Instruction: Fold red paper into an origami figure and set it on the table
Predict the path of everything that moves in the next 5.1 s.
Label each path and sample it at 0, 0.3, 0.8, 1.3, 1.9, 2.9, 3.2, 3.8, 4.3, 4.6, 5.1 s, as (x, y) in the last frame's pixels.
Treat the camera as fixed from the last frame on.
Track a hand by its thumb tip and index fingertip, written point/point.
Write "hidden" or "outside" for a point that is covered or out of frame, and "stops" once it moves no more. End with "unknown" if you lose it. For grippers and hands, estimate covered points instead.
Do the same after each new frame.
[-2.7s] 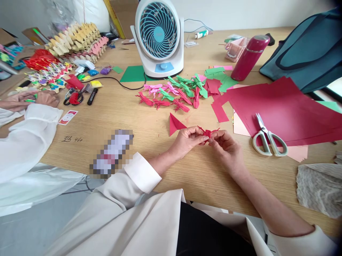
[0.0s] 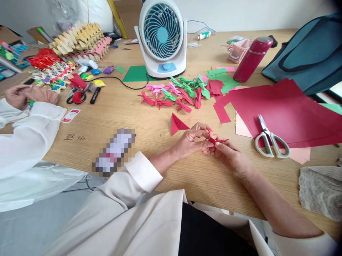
small red origami figure: (213, 141) (214, 145) (212, 135) (204, 133) (205, 136) (206, 138) (206, 137) (206, 137) (205, 138) (206, 137) (209, 139)
left hand: (217, 145)/(213, 144) (216, 149)/(214, 148) (213, 137)/(211, 134) (209, 135)/(206, 136) (211, 134)/(206, 135) (212, 137)/(206, 140) (213, 137)/(207, 139) (214, 137)/(208, 139) (213, 137)/(208, 139) (213, 137)/(208, 138) (215, 139)/(207, 141)
right hand: (215, 142)/(207, 145) (214, 147)/(212, 155) (214, 139)/(215, 142) (210, 140)/(209, 143) (212, 142)/(210, 141) (213, 145)/(209, 143) (213, 145)/(209, 142) (212, 146)/(209, 143) (214, 145)/(209, 143) (215, 143)/(212, 144) (213, 139)/(216, 141)

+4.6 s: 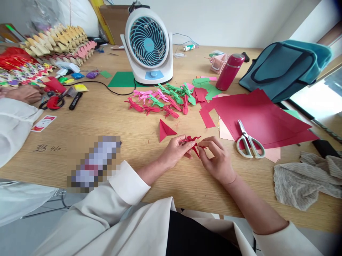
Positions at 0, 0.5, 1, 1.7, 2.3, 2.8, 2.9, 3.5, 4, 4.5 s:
left hand: (199, 142)/(195, 143) (200, 145)/(194, 146) (198, 147)/(196, 148) (196, 148)/(195, 149) (195, 148)/(194, 150) (194, 148)/(193, 152) (195, 148)/(193, 151) (200, 149)/(193, 147) (201, 149)/(197, 144) (195, 145)/(192, 144)

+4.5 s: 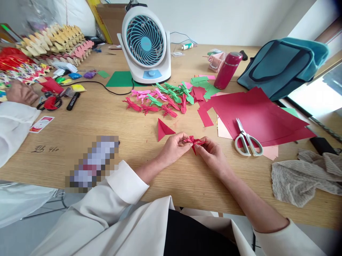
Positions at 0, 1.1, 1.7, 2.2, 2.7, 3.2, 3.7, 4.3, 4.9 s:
small red origami figure: (194, 142) (199, 146) (199, 147) (199, 146) (198, 145) stops
left hand: (194, 144)/(191, 143) (191, 145)/(198, 146) (196, 148)/(198, 151) (195, 147)/(195, 150) (194, 145)/(191, 146) (194, 147)/(192, 148) (192, 148)/(195, 146) (194, 149)/(197, 144) (196, 149)/(196, 142)

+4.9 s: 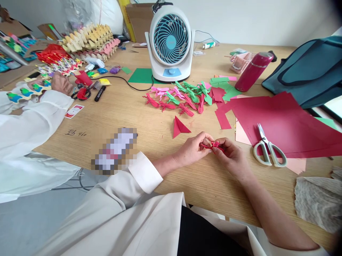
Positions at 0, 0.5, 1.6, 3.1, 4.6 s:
small red origami figure: (213, 145) (212, 145) (215, 143) (217, 142) (209, 138)
left hand: (212, 150)/(213, 143) (212, 152)/(215, 142) (216, 151)/(216, 142) (218, 147)/(216, 139) (216, 143)/(211, 143)

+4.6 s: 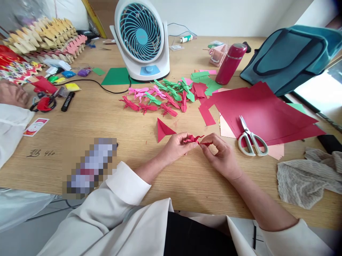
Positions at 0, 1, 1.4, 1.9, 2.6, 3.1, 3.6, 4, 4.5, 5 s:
small red origami figure: (193, 139) (192, 142) (191, 146) (194, 145) (195, 143) (194, 143) (194, 141) (190, 141) (192, 146) (196, 145)
left hand: (200, 144)/(196, 143) (196, 147)/(193, 148) (197, 150)/(194, 151) (200, 151)/(195, 142) (197, 146)/(192, 147) (196, 146)/(192, 147) (195, 143)/(191, 142) (196, 141)/(188, 138) (193, 135)/(193, 143) (197, 145)/(201, 144)
right hand: (203, 146)/(202, 147) (198, 145)/(199, 144) (196, 149)/(196, 148) (196, 148)/(195, 147) (196, 146)/(196, 147) (197, 146)/(197, 146) (197, 146)/(196, 144) (200, 148)/(199, 143) (200, 149)/(197, 148) (199, 146)/(199, 148)

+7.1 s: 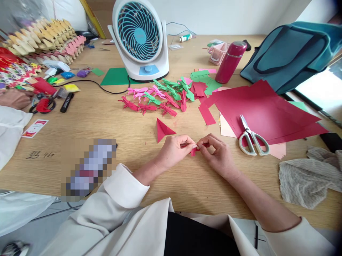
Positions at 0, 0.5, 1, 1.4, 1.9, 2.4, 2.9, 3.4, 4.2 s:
left hand: (197, 146)/(195, 151) (194, 142)/(191, 145) (199, 144)/(194, 146) (199, 144)/(195, 148) (201, 146)/(196, 148) (197, 146)/(197, 147) (199, 149)/(198, 150) stops
right hand: (200, 146)/(198, 149) (205, 142)/(203, 137) (200, 147)/(198, 146) (202, 146)/(198, 147) (200, 145)/(203, 148) (201, 150)/(198, 149) (201, 144)/(201, 151) stops

